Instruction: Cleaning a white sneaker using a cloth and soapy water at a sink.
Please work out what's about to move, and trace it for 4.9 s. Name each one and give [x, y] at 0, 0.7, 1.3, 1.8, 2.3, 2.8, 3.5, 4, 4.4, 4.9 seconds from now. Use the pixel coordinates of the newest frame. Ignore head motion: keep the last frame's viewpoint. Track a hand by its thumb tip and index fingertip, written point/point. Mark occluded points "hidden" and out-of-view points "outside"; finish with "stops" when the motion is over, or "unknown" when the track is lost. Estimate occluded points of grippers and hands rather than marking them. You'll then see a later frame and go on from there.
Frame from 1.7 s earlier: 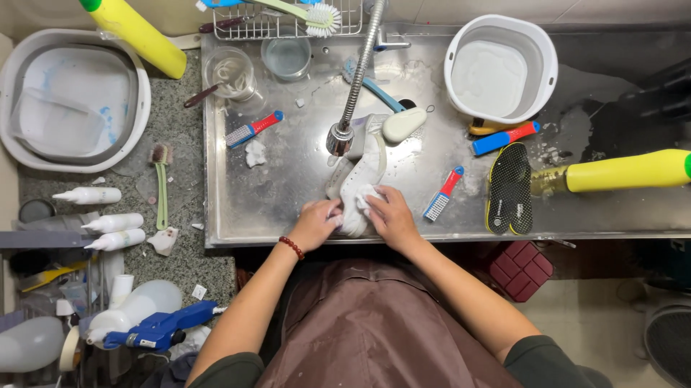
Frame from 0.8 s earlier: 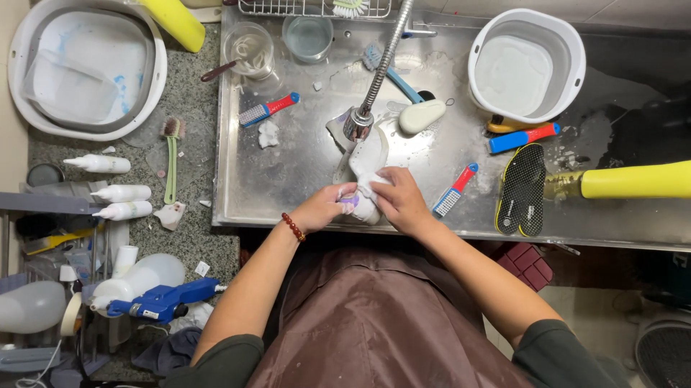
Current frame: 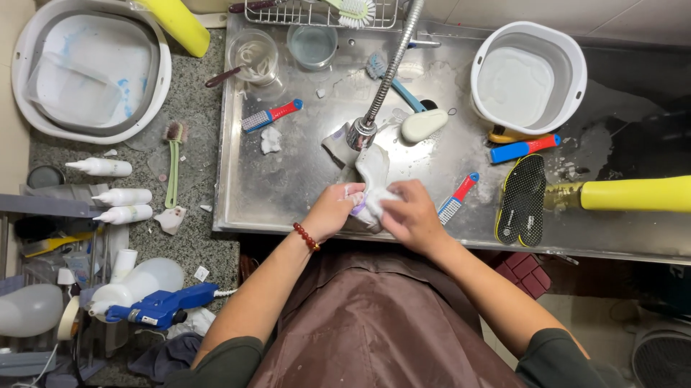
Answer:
white sneaker: [363, 178] [344, 193] [343, 199] [353, 188] [350, 193] [345, 190] [350, 191] [360, 178] [364, 177] [359, 182]
white cleaning cloth: [378, 200] [341, 191] [347, 179] [371, 172] [360, 183] [349, 179] [360, 176] [375, 176] [369, 184] [374, 184]
left hand: [362, 196]/[369, 189] [332, 218]/[330, 196] [334, 229]/[333, 199] [348, 214]/[345, 192] [345, 193]/[369, 167] [313, 136]/[354, 155] [330, 138]/[367, 161] [358, 145]/[375, 165] [349, 147]/[374, 160] [332, 145]/[365, 155]
right hand: [384, 217]/[380, 202] [350, 205]/[344, 192] [350, 189]/[346, 177] [371, 184]/[373, 170] [358, 202]/[358, 188] [343, 197]/[343, 183] [356, 193]/[354, 180] [371, 192]/[375, 177] [366, 195]/[367, 184] [377, 187]/[378, 177]

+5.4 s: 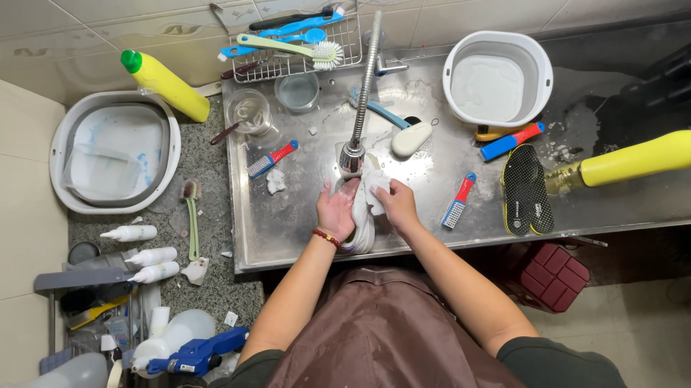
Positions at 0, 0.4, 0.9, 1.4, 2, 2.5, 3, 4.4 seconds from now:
white sneaker: [360, 207] [359, 202] [360, 200] [358, 200] [364, 202] [338, 199] [313, 191] [330, 189]
white cleaning cloth: [375, 188] [364, 204] [371, 179] [382, 156] [385, 178] [366, 191] [363, 201] [385, 86]
left hand: [326, 179]/[357, 179] [326, 179]/[359, 175] [326, 183]/[358, 177] [323, 181]/[354, 176] [335, 176]/[364, 175] [307, 174]/[344, 179] [288, 189]/[307, 176] [325, 175]/[339, 172]
right hand: [375, 189]/[374, 190] [363, 199]/[367, 194] [370, 177]/[377, 183] [382, 156]/[383, 153] [388, 174]/[384, 162] [367, 184]/[358, 174] [363, 193]/[354, 188] [387, 67]/[382, 71]

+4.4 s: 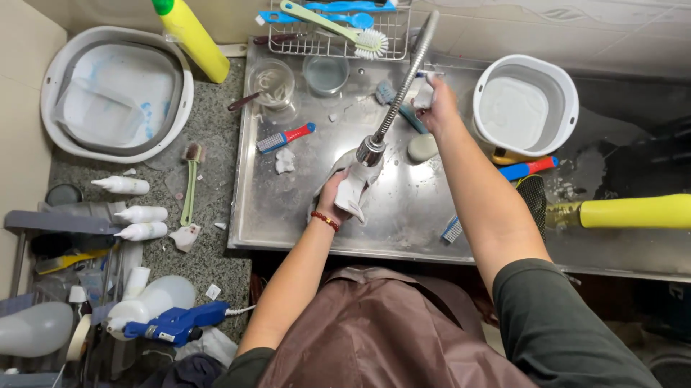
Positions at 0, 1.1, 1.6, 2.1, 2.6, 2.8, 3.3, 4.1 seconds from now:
white sneaker: [348, 185] [350, 198] [348, 207] [344, 201] [348, 201] [351, 202] [382, 208] [371, 203]
white cleaning cloth: [422, 94] [398, 131] [408, 147] [397, 143] [422, 151] [439, 170] [449, 214] [416, 92]
flexible metal faucet with spray head: [370, 151] [382, 149] [401, 157] [388, 154] [412, 157] stops
left hand: [346, 170]/[360, 170] [350, 192]/[356, 186] [345, 195]/[355, 186] [360, 196]/[367, 191] [363, 191]/[367, 188] [365, 189]/[371, 187] [391, 196]/[404, 198] [376, 192]/[391, 193]
right hand: [430, 76]/[423, 79] [387, 147]/[390, 133] [402, 158]/[402, 145] [390, 153]/[391, 140] [414, 159]/[415, 143] [435, 173]/[445, 148] [448, 213]/[450, 202] [419, 108]/[419, 82]

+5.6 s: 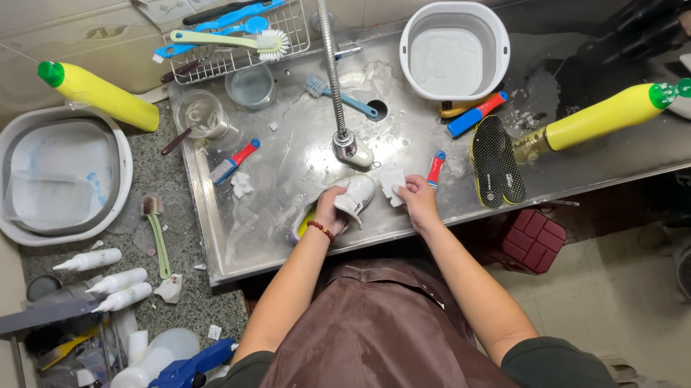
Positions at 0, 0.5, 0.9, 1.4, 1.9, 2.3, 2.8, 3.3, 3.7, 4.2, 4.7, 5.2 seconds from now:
white cleaning cloth: [393, 184] [380, 184] [379, 173] [356, 188] [357, 176] [351, 186] [348, 194] [345, 179] [348, 182] [353, 187] [347, 189] [341, 187]
left hand: [342, 187]/[354, 183] [343, 180]/[357, 180] [340, 178]/[357, 181] [337, 176]/[355, 179] [336, 175]/[357, 179] [334, 178]/[356, 179] [331, 178]/[357, 180] [331, 180]/[353, 181] [326, 185]/[351, 187] stops
right hand: [395, 187]/[399, 179] [380, 186]/[384, 167] [378, 180]/[383, 171] [363, 198]/[363, 190] [369, 187]/[368, 179] [359, 198]/[357, 192] [360, 209]/[356, 204] [355, 195]/[352, 192] [357, 190]/[354, 185] [363, 191]/[361, 188] [359, 195]/[357, 194] [349, 196]/[345, 191]

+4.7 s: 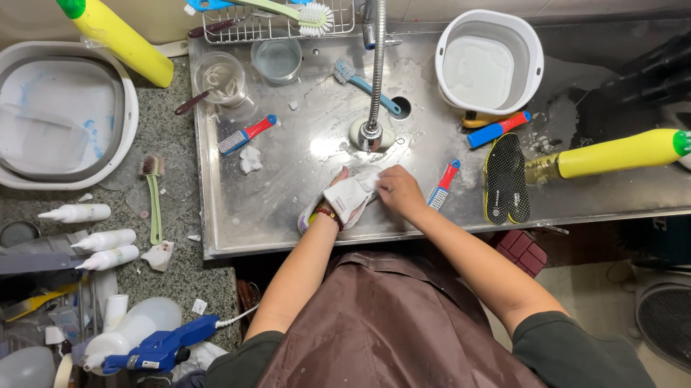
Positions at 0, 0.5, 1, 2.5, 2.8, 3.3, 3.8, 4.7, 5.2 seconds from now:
white cleaning cloth: [369, 179] [364, 176] [368, 165] [368, 180] [343, 199] [338, 197] [338, 206] [339, 180] [259, 174]
left hand: [344, 168]/[368, 171] [344, 167]/[363, 172] [346, 169]/[367, 172] [340, 199]/[358, 183] [326, 181]/[359, 177] [323, 179]/[358, 176] [319, 180]/[353, 176] [343, 212]/[351, 195] [339, 201]/[346, 187]
right hand: [380, 188]/[379, 186] [370, 187]/[367, 181] [373, 175]/[373, 167] [366, 195]/[366, 189] [353, 211]/[353, 203] [351, 209]/[350, 202] [351, 220]/[352, 213] [347, 184]/[347, 175] [290, 165]/[289, 155]

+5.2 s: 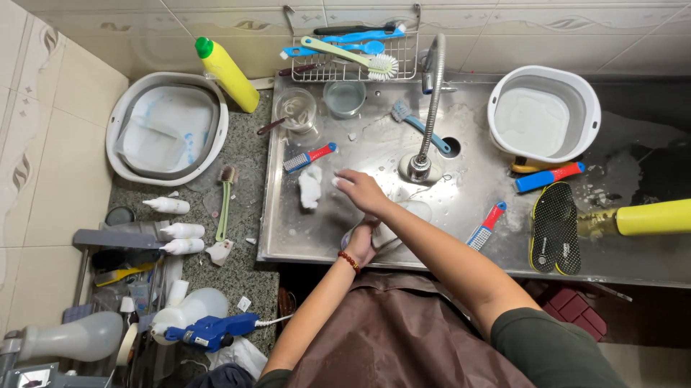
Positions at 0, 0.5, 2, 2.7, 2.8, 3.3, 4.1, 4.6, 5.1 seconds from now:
white sneaker: [389, 226] [387, 221] [431, 188] [450, 200] [449, 200] [412, 186] [406, 187] [417, 198] [403, 194]
flexible metal faucet with spray head: [419, 167] [419, 167] [419, 167] [419, 167] [419, 167] [419, 167] [419, 167] [420, 166] [404, 127]
left hand: [378, 221]/[386, 209] [379, 210]/[385, 212] [414, 184]/[416, 181] [405, 182]/[396, 184] [411, 183]/[401, 182] [394, 191]/[379, 182] [398, 214]/[386, 193] [420, 201]/[410, 196] [400, 192]/[396, 193]
right hand: [337, 182]/[338, 174] [434, 114]/[433, 108] [482, 163]/[466, 177] [510, 189]/[491, 180] [512, 186]/[485, 177] [431, 171]/[453, 159] [418, 168]/[410, 169] [426, 186]/[442, 176] [396, 150]/[405, 124]

